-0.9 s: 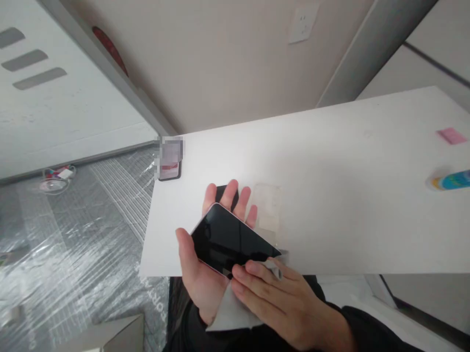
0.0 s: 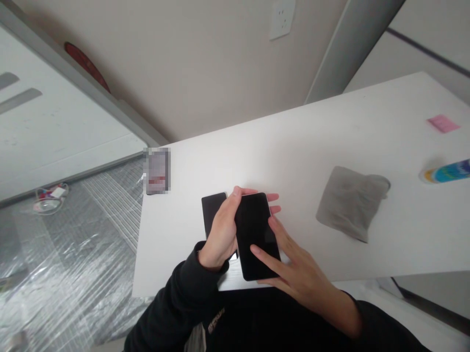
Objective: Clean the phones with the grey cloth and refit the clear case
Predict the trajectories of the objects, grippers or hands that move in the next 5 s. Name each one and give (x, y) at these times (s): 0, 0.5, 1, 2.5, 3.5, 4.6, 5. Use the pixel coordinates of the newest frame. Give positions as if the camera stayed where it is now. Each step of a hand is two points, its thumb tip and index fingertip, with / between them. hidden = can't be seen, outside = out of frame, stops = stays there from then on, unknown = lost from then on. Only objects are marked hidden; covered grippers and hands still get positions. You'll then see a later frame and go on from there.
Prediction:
smaller phone with lilac back: (256, 236) (259, 241) (259, 241) (258, 237) (259, 228) (266, 237) (266, 225)
clear phone case: (244, 235) (244, 235) (253, 195) (254, 233) (255, 231) (257, 244) (262, 229)
left hand: (239, 183)/(257, 197) (256, 192)/(267, 199) (253, 208)/(259, 203) (256, 208)/(253, 202) (249, 198)/(244, 197) (236, 195)/(236, 210) (225, 210)/(225, 194)
right hand: (262, 265)/(253, 248) (259, 278)/(252, 254) (261, 276)/(256, 247) (260, 266)/(263, 251) (268, 262)/(267, 238) (302, 273)/(251, 246) (256, 251)/(259, 214)

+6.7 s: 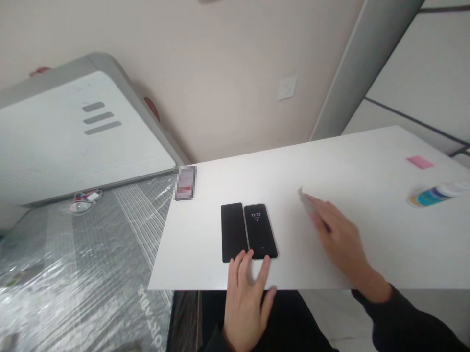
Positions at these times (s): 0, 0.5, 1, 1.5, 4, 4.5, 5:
grey cloth: (307, 201) (255, 207) (255, 242) (262, 240) (265, 217) (268, 237) (260, 243)
left hand: (267, 284)/(269, 260) (280, 288)/(270, 262) unknown
right hand: (308, 217)/(299, 199) (267, 252)/(248, 223) (281, 269)/(251, 239) (280, 261)/(255, 240) (275, 251)/(256, 235) (279, 250)/(261, 239) (274, 247)/(257, 237)

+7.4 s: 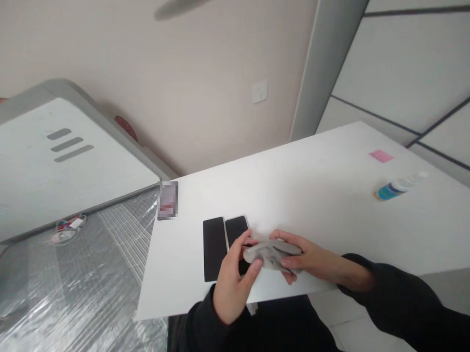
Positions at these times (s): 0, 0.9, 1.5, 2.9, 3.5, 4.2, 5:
grey cloth: (270, 254) (278, 275) (284, 245) (283, 236) stops
blue and white spray bottle: (395, 188) (395, 188) (395, 188) (395, 184) (338, 244) (323, 237) (392, 171)
left hand: (256, 259)/(253, 240) (277, 267)/(274, 276) (246, 238)/(252, 236) (254, 247)/(261, 222) (206, 249)/(201, 229) (208, 250)/(205, 233) (210, 249)/(206, 231)
right hand: (278, 257)/(268, 248) (281, 285)/(294, 280) (300, 221)/(306, 225) (392, 181)/(398, 174) (327, 227)/(311, 205) (303, 240)/(294, 233) (361, 174)/(383, 167)

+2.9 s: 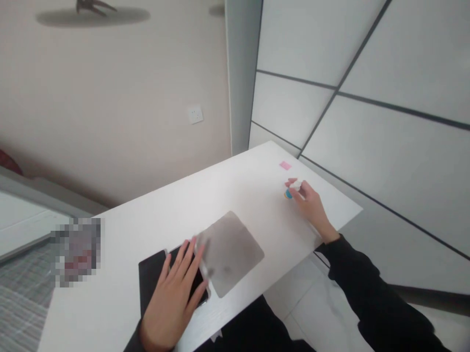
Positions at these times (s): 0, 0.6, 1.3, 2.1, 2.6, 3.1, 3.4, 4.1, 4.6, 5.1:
larger black phone: (154, 280) (154, 280) (154, 280) (154, 280) (154, 280) (132, 319) (135, 320) (134, 331) (140, 300) (133, 334)
grey cloth: (229, 252) (229, 252) (229, 252) (229, 252) (229, 252) (230, 255) (193, 225) (155, 286) (149, 317) (148, 285)
blue and white spray bottle: (293, 190) (265, 249) (262, 243) (295, 178) (294, 184) stops
left hand: (201, 277)/(203, 248) (145, 302)/(136, 278) (149, 302)/(143, 280) (151, 300)/(145, 278) (149, 299)/(146, 278) (151, 338)/(110, 319) (157, 338)/(109, 328) (165, 336)/(109, 329) (164, 336)/(99, 333) (166, 335)/(99, 333)
right hand: (289, 189)/(293, 182) (251, 239)/(240, 220) (244, 253)/(238, 247) (276, 184)/(287, 177) (272, 212)/(277, 200) (223, 234)/(232, 234) (200, 242)/(206, 237) outside/(141, 309) outside/(133, 326) (147, 350)/(138, 295)

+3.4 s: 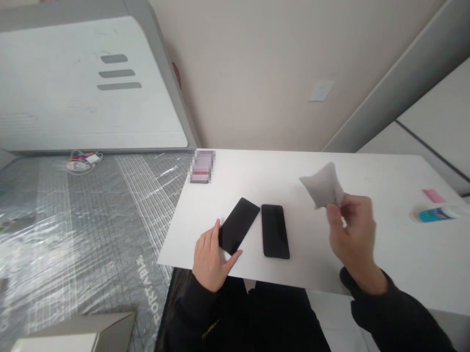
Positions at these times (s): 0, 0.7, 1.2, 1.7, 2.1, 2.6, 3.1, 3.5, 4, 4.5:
larger black phone: (239, 226) (233, 232) (242, 217) (232, 233) (232, 234) (242, 216) (233, 232) (243, 219) (233, 230) (241, 217)
grey cloth: (324, 187) (244, 214) (234, 231) (240, 211) (238, 212) (234, 234) (242, 222) (237, 241) (244, 213) (239, 239)
right hand: (325, 205)/(325, 205) (237, 257)/(232, 222) (235, 272)/(225, 229) (233, 249)/(231, 212) (229, 255)/(229, 215) (238, 277)/(223, 235) (244, 266)/(233, 229) (246, 280)/(229, 240) (247, 253)/(236, 226) (253, 278)/(233, 239)

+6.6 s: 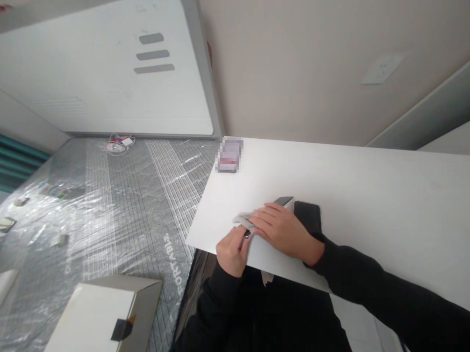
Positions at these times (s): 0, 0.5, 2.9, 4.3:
larger black phone: (269, 215) (252, 225) (279, 265) (329, 196)
grey cloth: (248, 221) (259, 212) (277, 231) (335, 182)
left hand: (247, 234)/(250, 229) (247, 231)/(249, 228) (254, 235)/(267, 192) (325, 173)/(323, 134)
right hand: (251, 228)/(248, 222) (270, 214)/(260, 209) (287, 253)/(294, 211) (328, 166)/(318, 168)

